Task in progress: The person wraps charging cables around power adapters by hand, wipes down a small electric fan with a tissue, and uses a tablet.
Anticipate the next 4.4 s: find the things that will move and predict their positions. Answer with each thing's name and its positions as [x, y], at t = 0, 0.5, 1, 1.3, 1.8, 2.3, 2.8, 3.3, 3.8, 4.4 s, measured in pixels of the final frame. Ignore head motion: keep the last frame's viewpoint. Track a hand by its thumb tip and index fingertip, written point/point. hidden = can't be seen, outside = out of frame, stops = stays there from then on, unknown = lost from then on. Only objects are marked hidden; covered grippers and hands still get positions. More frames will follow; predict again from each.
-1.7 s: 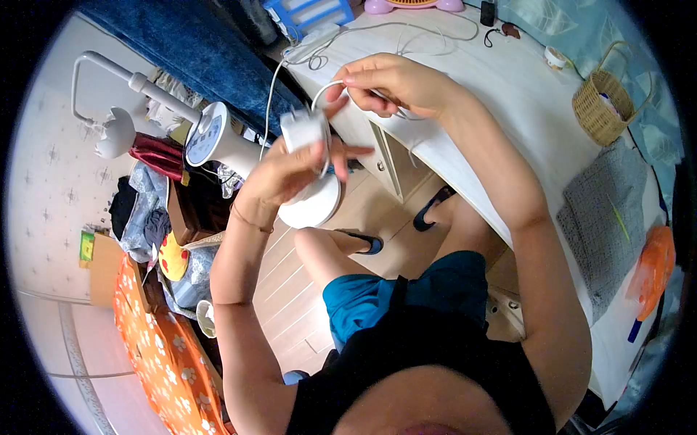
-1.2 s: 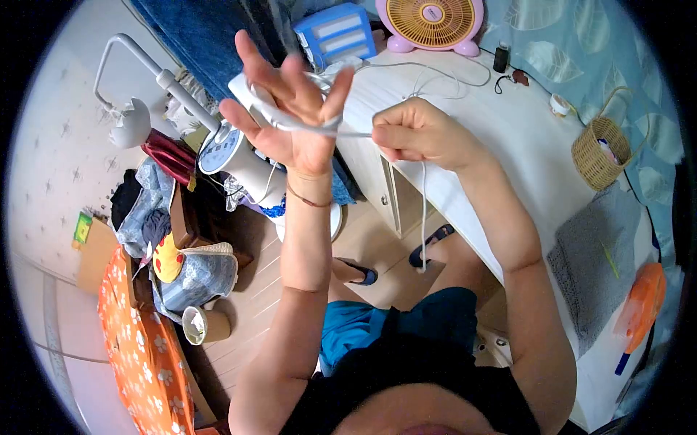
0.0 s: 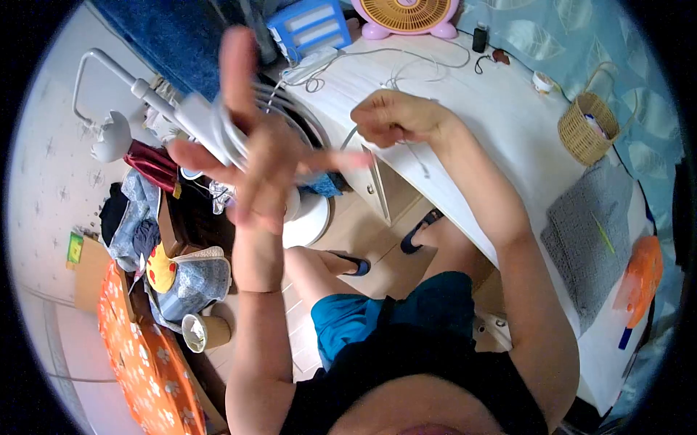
white charger with cable: [212, 125] [306, 95] [246, 96] [280, 103] [325, 84] [356, 77] [363, 79] [346, 95] [341, 101] [344, 95]
left hand: [175, 147]/[264, 35] [301, 87]/[333, 54] [188, 111]/[270, 22] [212, 104]/[288, 132] [293, 57]/[374, 102] [365, 88]/[351, 66] [378, 92]/[356, 69] [359, 113]/[348, 86] [349, 108]/[342, 83] [351, 99]/[332, 82]
right hand: [357, 116]/[383, 130] [356, 84]/[327, 83] [341, 138]/[353, 146] [384, 94]/[356, 77] [387, 86]/[366, 72] [392, 41]/[366, 39] [378, 66]/[359, 45] [357, 96]/[342, 64] [357, 87]/[346, 62] [359, 72]/[350, 68]

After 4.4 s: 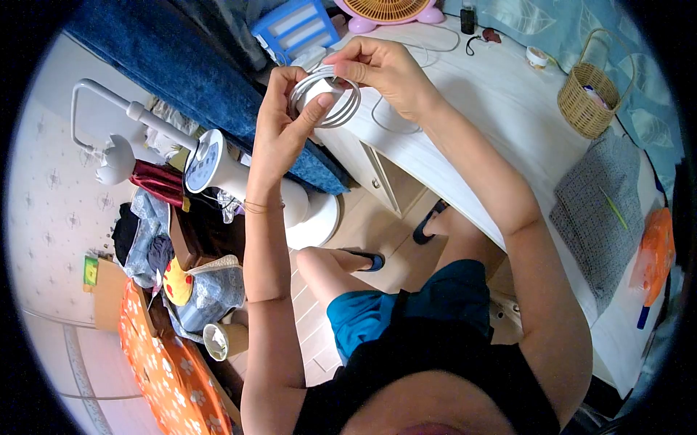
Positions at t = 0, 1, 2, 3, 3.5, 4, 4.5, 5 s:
white charger with cable: [323, 95] [313, 99] [313, 84] [236, 62] [308, 61] [312, 80] [315, 94] [301, 87]
left hand: [330, 97]/[311, 82] [326, 100]/[317, 77] [280, 73]/[310, 62] [194, 81]/[227, 44] [264, 69]/[304, 32] [276, 75]/[305, 54] [276, 76]/[298, 72] [254, 81]/[278, 46]
right hand: [335, 69]/[326, 67] [335, 87]/[324, 75] [336, 68]/[320, 49] [347, 52]/[338, 47] [357, 38]/[344, 40] [374, 31]/[358, 36] [381, 24]/[363, 27] [386, 24]/[357, 17]

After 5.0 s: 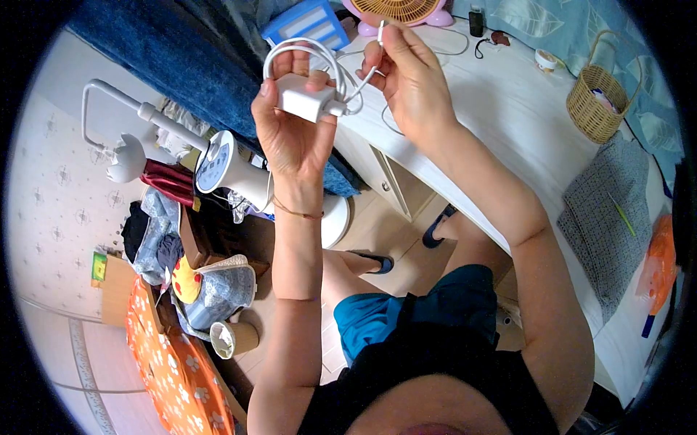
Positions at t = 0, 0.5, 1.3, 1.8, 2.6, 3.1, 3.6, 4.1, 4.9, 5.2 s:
white charger with cable: [307, 92] [327, 91] [325, 93] [345, 88] [354, 90] [327, 90] [328, 85] [347, 81] [354, 99] [360, 95]
left hand: [261, 87]/[284, 53] [280, 79]/[313, 54] [292, 71]/[315, 62] [334, 94]/[336, 85] [337, 74]/[329, 66] [290, 63]/[295, 64] [294, 61]/[304, 68] [327, 84]/[337, 83] [342, 87]/[344, 90] [345, 85]/[348, 84]
right hand: [391, 30]/[362, 23] [379, 30]/[372, 36] [338, 77]/[324, 51] [356, 53]/[342, 44] [355, 51]/[338, 44] [351, 55]/[331, 67] [341, 72]/[334, 78] [361, 71]/[356, 81] [416, 54]/[414, 54] [418, 98]/[420, 86]

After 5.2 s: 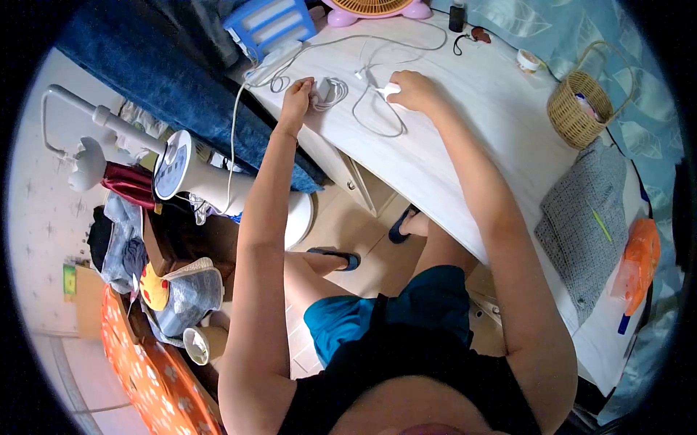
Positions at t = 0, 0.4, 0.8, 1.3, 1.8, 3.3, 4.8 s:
white square charger with cable: [389, 92] [370, 17] [295, 74] [145, 64] [97, 59] [164, 85] [185, 89]
left hand: [310, 81]/[313, 80] [297, 73]/[301, 58] [311, 87]/[288, 50] [164, 65]/[151, 42] [64, 80]/[96, 43] [183, 63]/outside [110, 77]/[157, 3]
right hand: [390, 98]/[392, 84] [380, 18]/outside [315, 79]/[300, 37] [302, 84]/[279, 103] [316, 178]/[321, 172] [298, 124]/[271, 106] [284, 111]/[267, 91]

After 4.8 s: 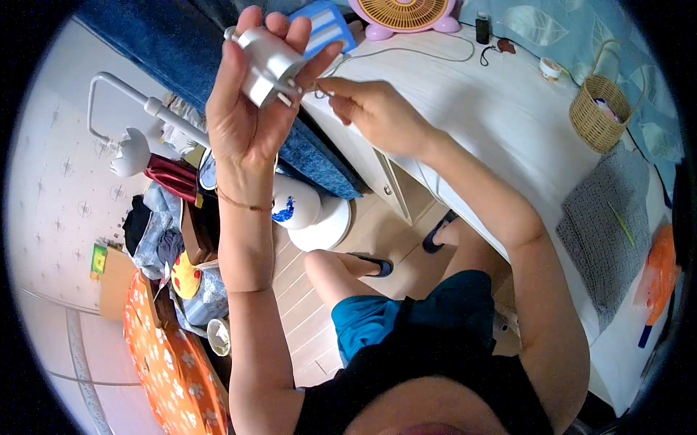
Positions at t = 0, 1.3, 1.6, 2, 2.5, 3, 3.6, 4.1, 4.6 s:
white square charger with cable: [267, 66] [333, 140] [330, 142] [274, 60] [293, 76] [351, 120] [356, 128] [277, 32] [327, 67]
left hand: [214, 49]/[249, 9] [341, 167]/[380, 84] [324, 154]/[368, 65] [244, 43]/[269, 3] [268, 50]/[314, 33] [338, 85]/[379, 86] [363, 145]/[406, 75] [245, 8]/outside [348, 67]/[348, 27]
right hand: [330, 100]/[317, 85] [365, 65]/[350, 70] [348, 86]/[325, 91] [330, 115]/[303, 109] [349, 107]/[355, 112] [359, 103]/[365, 101] [384, 50]/[386, 51] [350, 82]/[335, 65] [375, 92]/[379, 85]

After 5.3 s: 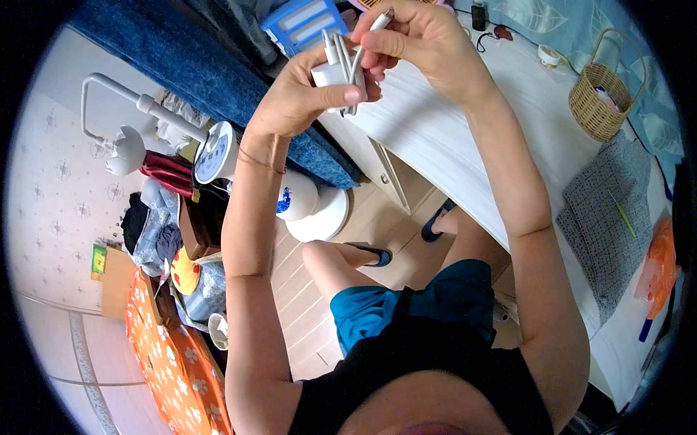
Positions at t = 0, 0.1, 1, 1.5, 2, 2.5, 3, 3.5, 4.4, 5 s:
white square charger with cable: [340, 80] [334, 75] [356, 100] [328, 91] [226, 53] [264, 120] [316, 168] [235, 76] [241, 78] [319, 132]
left hand: [360, 98]/[373, 53] [344, 75]/[363, 35] [380, 131]/[398, 90] [336, 83]/[351, 68] [185, 43]/[224, 21] [196, 104]/[291, 43] [310, 184]/[341, 60] [248, 66]/[210, 8] [247, 67]/[239, 14] [335, 145]/[341, 65]
right hand: [368, 34]/[362, 36] [369, 27]/[363, 31] [365, 36]/[354, 48] [357, 29]/[346, 45] [371, 66]/[365, 66] [326, 110]/[300, 38] [314, 119]/[297, 79] [312, 138]/[290, 125] [332, 124]/[302, 121] [346, 103]/[363, 100]

